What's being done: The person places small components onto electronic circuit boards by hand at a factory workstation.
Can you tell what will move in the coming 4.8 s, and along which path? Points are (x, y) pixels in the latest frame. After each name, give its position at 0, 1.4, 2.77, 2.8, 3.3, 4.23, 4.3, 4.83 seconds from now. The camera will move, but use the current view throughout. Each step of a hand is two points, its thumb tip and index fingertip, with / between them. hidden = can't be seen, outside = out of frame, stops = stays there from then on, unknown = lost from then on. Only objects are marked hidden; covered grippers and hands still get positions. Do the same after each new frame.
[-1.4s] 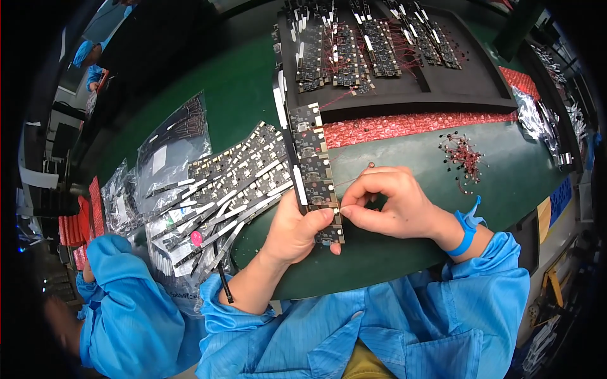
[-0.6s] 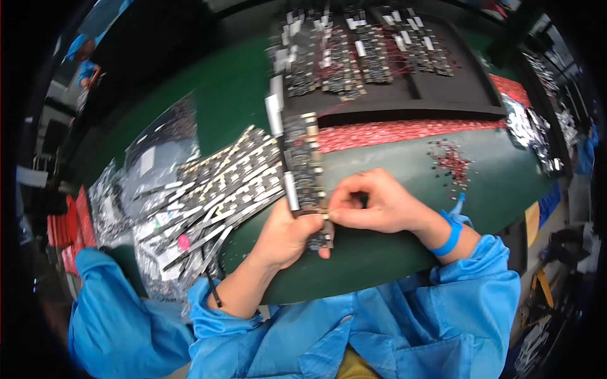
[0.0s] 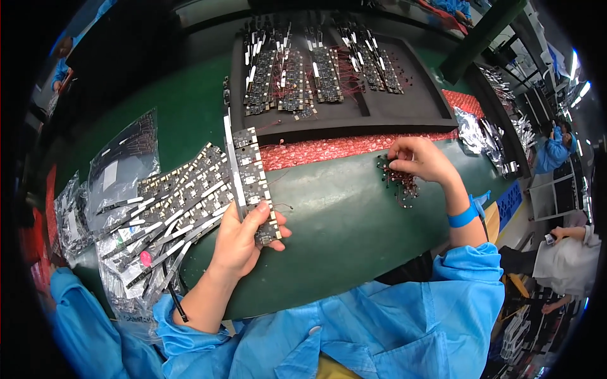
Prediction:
black circuit board strip with ribbon cables and red wires: (253, 185) (226, 183) (249, 184) (249, 184) (250, 184) (251, 175) (248, 175) (233, 181)
small round component with red and black wires: (390, 161) (276, 216) (282, 232) (283, 233) (282, 233) (278, 230) (274, 229) (268, 221)
left hand: (264, 204)/(266, 203) (266, 215)/(265, 205) (269, 233)/(267, 205) (269, 233)/(267, 205) (270, 233)/(265, 201) (273, 232)/(271, 206) (269, 229)/(266, 203) (266, 223)/(256, 202)
right hand: (396, 164)/(396, 157) (296, 217)/(286, 209) (295, 228)/(292, 224) (295, 228)/(292, 224) (291, 231)/(291, 225) (288, 229)/(286, 222) (285, 228)/(283, 219) (273, 236)/(268, 227)

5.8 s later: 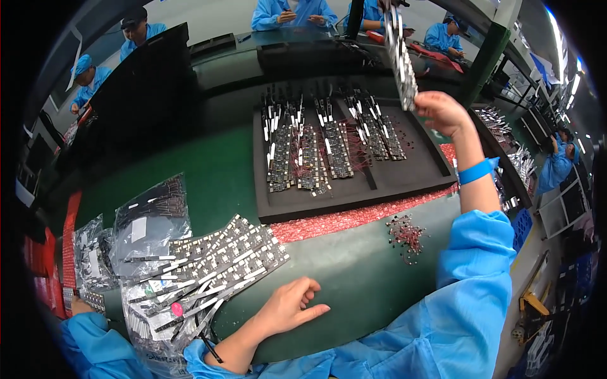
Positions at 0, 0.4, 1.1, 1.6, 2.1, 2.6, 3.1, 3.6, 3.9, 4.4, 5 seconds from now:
black circuit board strip with ribbon cables and red wires: (403, 68) (393, 135) stops
black circuit board strip with ribbon cables: hidden hidden hidden (241, 248) (241, 248) (235, 253) (235, 256) (299, 191) (324, 272) (322, 290) (322, 294)
black circuit board strip with ribbon cables: hidden hidden hidden (265, 255) (265, 255) (263, 263) (263, 265) (300, 200) (308, 274) (306, 293) (304, 300)
left hand: (327, 308)/(316, 290) (326, 307)/(315, 292) (326, 308)/(316, 295) (332, 304)/(326, 292) (334, 304)/(333, 291) (328, 292)/(322, 277) (326, 290)/(319, 277) (317, 276)/(312, 274) (272, 253)/(286, 246) (294, 268)/(292, 265) (295, 272)/(296, 268)
right hand: (417, 99)/(415, 100) (401, 144)/(404, 148) (404, 151)/(410, 149) (293, 268)/(272, 246) (243, 238)/(237, 226) (250, 244)/(240, 225) (249, 254)/(242, 238) (299, 190)/(288, 186) (328, 267)/(320, 256) (309, 261)/(303, 256) (311, 268)/(304, 264)

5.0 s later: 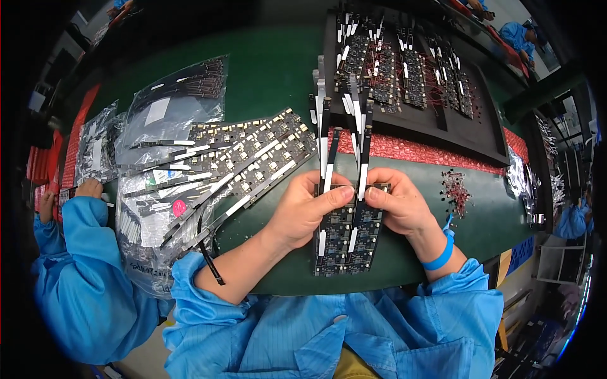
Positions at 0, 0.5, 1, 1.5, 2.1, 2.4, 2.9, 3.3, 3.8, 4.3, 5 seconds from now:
black circuit board strip with ribbon cables: (365, 227) (363, 229) (369, 206) (367, 211) (368, 189) (369, 195) (367, 191) (371, 173) (370, 178) (361, 162) (372, 160)
black circuit board strip with ribbon cables: (334, 229) (333, 230) (333, 208) (332, 213) (333, 189) (334, 195) (333, 190) (335, 171) (335, 177) (326, 163) (339, 159)
left hand: (348, 190)/(349, 187) (345, 185)/(347, 182) (350, 190)/(351, 176) (350, 192)/(354, 178) (348, 186)/(350, 171) (352, 194)/(354, 176) (349, 188)/(352, 176) (352, 194)/(349, 169) (352, 197)/(354, 178) (344, 183)/(345, 167) (353, 203)/(355, 180)
right hand: (369, 191)/(358, 185) (367, 186)/(356, 182) (366, 189)/(353, 172) (367, 193)/(348, 176) (366, 186)/(354, 174) (364, 194)/(351, 177) (365, 193)/(349, 175) (368, 189)/(356, 171) (369, 197)/(350, 178) stops

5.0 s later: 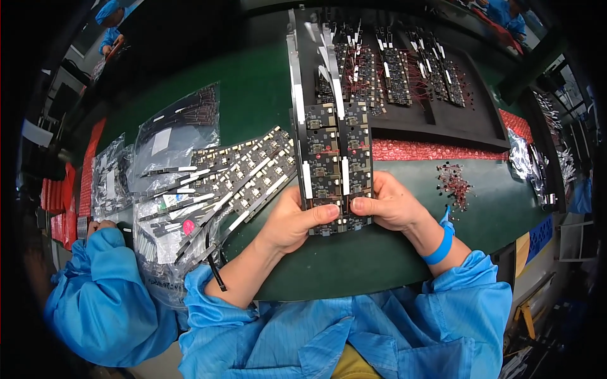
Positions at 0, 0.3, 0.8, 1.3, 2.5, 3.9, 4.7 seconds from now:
black circuit board strip with ribbon cables: (358, 166) (358, 164) (374, 152) (360, 203) (345, 239) (329, 221) (334, 235)
small round component with red and black wires: hidden hidden hidden hidden (448, 199) (352, 179) (360, 195)
left hand: (338, 209)/(342, 187) (338, 209)/(346, 191) (333, 192)/(333, 180) (320, 189)/(325, 172) (346, 207)/(355, 198) (339, 196)/(340, 179) (335, 198)/(348, 200)
right hand: (354, 204)/(336, 187) (353, 203)/(335, 186) (371, 186)/(360, 165) (358, 242)/(348, 225) (454, 203)/(458, 204) (367, 175)/(363, 163) (368, 197)/(372, 193)

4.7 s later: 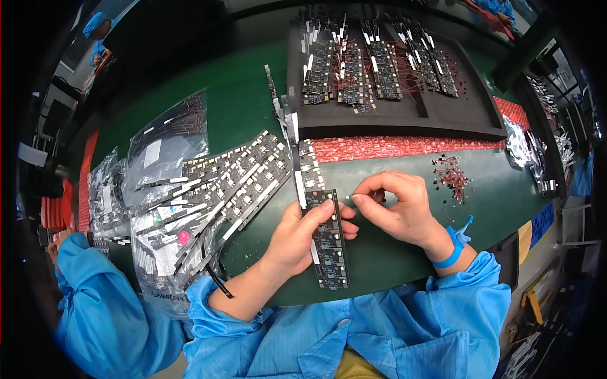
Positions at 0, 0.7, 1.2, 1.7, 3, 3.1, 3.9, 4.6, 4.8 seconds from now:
black circuit board strip with ribbon cables: (328, 239) (331, 243) (332, 241) (330, 243) (328, 239) (329, 237) (331, 230) (314, 220) (315, 217)
small round component with red and black wires: (352, 197) (347, 205) (346, 204) (346, 206) (331, 189) (337, 188) (353, 188) (341, 175) (340, 172)
small round component with red and black wires: hidden (447, 211) (447, 211) (447, 211) (447, 211) (447, 211) (423, 214) (340, 205) (343, 204)
left hand: (326, 201)/(341, 202) (331, 206)/(335, 205) (331, 206)/(336, 205) (332, 207)/(335, 207) (324, 211)/(331, 199) (323, 209)/(330, 197) (338, 216)/(343, 199) (336, 207)/(331, 185) (334, 205)/(334, 186)
right hand: (361, 198)/(364, 194) (355, 207)/(357, 202) (351, 205)/(354, 203) (348, 210)/(348, 208) (339, 191)/(340, 184) (351, 187)/(352, 178) (430, 218)/(434, 217) (348, 210)/(347, 195) (354, 206)/(355, 198)

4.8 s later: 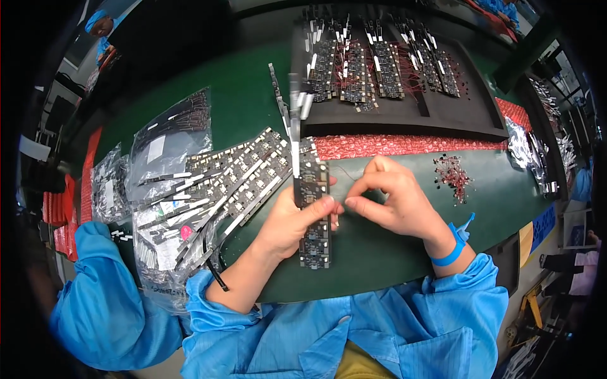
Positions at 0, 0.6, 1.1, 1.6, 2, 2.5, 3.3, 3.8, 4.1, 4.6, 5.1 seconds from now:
black circuit board strip with ribbon cables: (316, 214) (315, 214) (312, 209) (321, 218) (325, 225) (325, 225) (326, 221) (326, 223) (326, 223) (325, 217) (329, 228)
small round component with red and black wires: (341, 170) (337, 167) (334, 167) (345, 173) (348, 183) (346, 184) (340, 183) (339, 178) (339, 179) (340, 180) hidden
small round component with red and black wires: (344, 202) (341, 189) (339, 204) (344, 209) (345, 200) (344, 199) (346, 199) (345, 197) (345, 198) (343, 198) (348, 211)
left hand: (335, 202)/(335, 183) (328, 197)/(325, 182) (330, 201)/(323, 185) (326, 197)/(331, 191) (323, 203)/(338, 202) (323, 205)/(337, 201) (325, 202)/(337, 200) (321, 200)/(334, 199) (321, 202)/(335, 199) (325, 198)/(337, 199) (331, 209)/(344, 219)
right hand: (355, 204)/(356, 195) (354, 191)/(358, 188) (352, 212)/(350, 196) (357, 215)/(361, 200) (358, 209)/(359, 198) (356, 211)/(361, 199) (353, 210)/(359, 197) (352, 203)/(357, 197) (350, 204)/(355, 196) (349, 201)/(354, 199) (348, 216)/(350, 215)

